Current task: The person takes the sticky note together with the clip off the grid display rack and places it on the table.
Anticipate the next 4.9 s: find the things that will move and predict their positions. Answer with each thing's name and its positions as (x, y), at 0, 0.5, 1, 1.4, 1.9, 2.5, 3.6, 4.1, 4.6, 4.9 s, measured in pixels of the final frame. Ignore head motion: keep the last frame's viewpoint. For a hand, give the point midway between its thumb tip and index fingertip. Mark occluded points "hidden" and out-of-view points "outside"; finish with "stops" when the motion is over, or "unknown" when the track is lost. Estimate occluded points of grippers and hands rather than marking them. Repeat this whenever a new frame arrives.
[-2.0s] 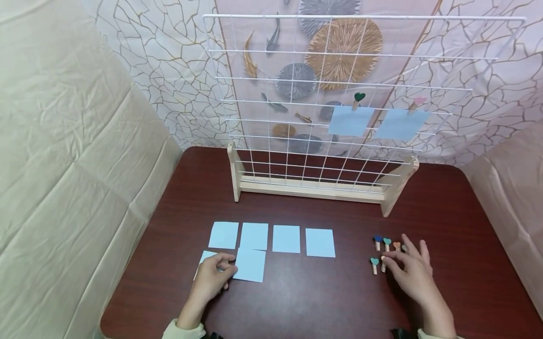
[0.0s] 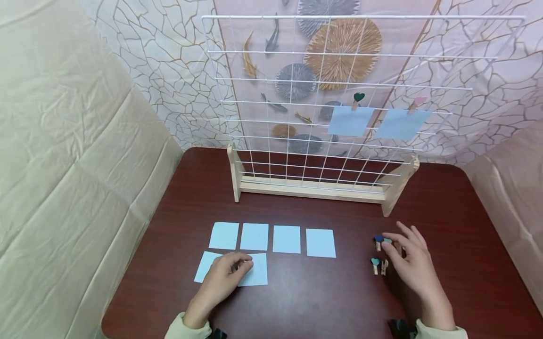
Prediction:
left hand: (258, 260) (262, 244) (264, 231) (274, 220) (279, 207) (291, 194) (306, 170) (312, 159) (320, 145) (327, 138)
right hand: (387, 238) (383, 224) (379, 211) (376, 199) (372, 183) (372, 167) (381, 132) (382, 117) (374, 108) (370, 102)

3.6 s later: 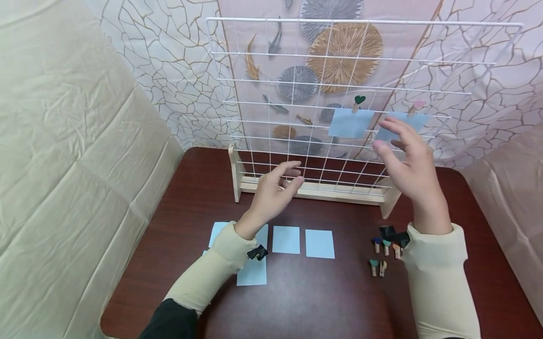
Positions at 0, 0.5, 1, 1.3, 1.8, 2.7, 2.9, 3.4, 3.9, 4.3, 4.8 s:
left hand: (307, 171) (313, 160) (321, 147) (328, 139) (332, 130) (338, 124) stops
right hand: (381, 134) (383, 119) (375, 110) (371, 105) (366, 102) (362, 96) (361, 96) (362, 97) (363, 98) (364, 96) (368, 98)

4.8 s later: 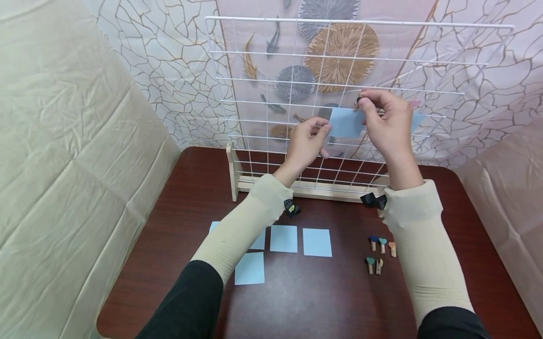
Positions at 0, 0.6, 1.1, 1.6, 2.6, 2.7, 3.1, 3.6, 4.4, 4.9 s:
light blue sticky note: (346, 123) (346, 128) (341, 133) (337, 140) (315, 163) (313, 167) (307, 176) (297, 188) (288, 203) (284, 215)
dark green heart clip: (358, 103) (362, 109) (365, 114) (370, 120) (385, 161) (385, 165) (387, 173) (387, 187) (381, 206) (374, 218)
left hand: (336, 126) (334, 130) (327, 135) (324, 143) (304, 166) (302, 168) (297, 178) (288, 189) (280, 205) (276, 216)
right hand: (364, 97) (369, 105) (372, 109) (376, 116) (392, 154) (392, 157) (394, 167) (395, 181) (389, 198) (381, 210)

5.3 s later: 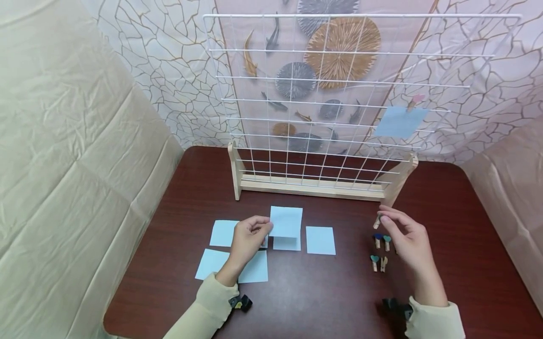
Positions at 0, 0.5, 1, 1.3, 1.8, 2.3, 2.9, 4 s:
light blue sticky note: (286, 222) (285, 230) (284, 234) (283, 238) (285, 245) (288, 260) (289, 266) (289, 269)
dark green heart clip: (378, 221) (383, 231) (385, 235) (386, 239) (389, 245) (388, 254) (387, 260) (391, 263)
left hand: (278, 222) (276, 230) (277, 235) (276, 236) (279, 245) (282, 256) (283, 262) (283, 267)
right hand: (384, 214) (389, 225) (391, 229) (393, 231) (395, 237) (394, 243) (393, 253) (397, 255)

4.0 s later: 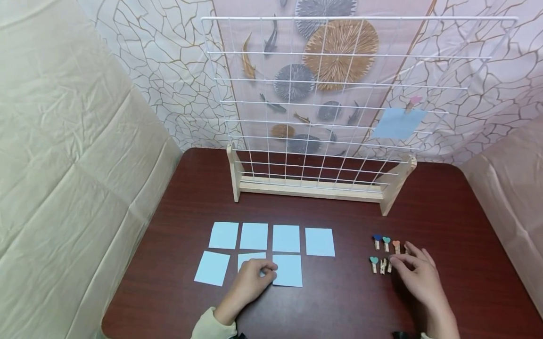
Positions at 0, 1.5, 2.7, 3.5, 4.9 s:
left hand: (282, 269) (288, 268) (310, 209) (334, 178) (370, 142)
right hand: (396, 256) (406, 237) (426, 155) (432, 114) (422, 95)

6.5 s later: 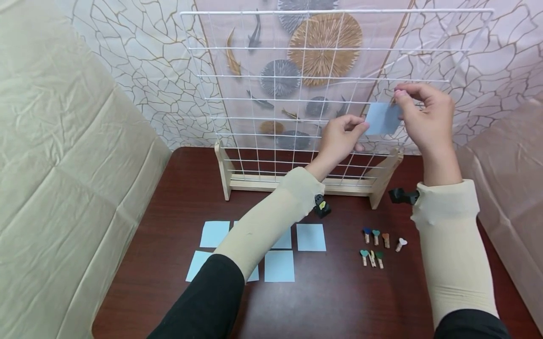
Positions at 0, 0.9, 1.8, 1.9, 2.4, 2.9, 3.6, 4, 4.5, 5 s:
light blue sticky note: (383, 119) (381, 124) (374, 138) (373, 140) (366, 150) (357, 157) (344, 173) (337, 177) (337, 188) (330, 203)
pink heart clip: (395, 97) (400, 100) (398, 118) (398, 120) (403, 134) (397, 149) (400, 175) (403, 189) (402, 200) (399, 211)
left hand: (371, 123) (368, 128) (359, 142) (358, 144) (351, 152) (343, 159) (331, 174) (325, 179) (326, 187) (320, 199)
right hand: (398, 92) (407, 93) (408, 113) (407, 115) (411, 129) (405, 143) (408, 168) (410, 182) (410, 193) (407, 205)

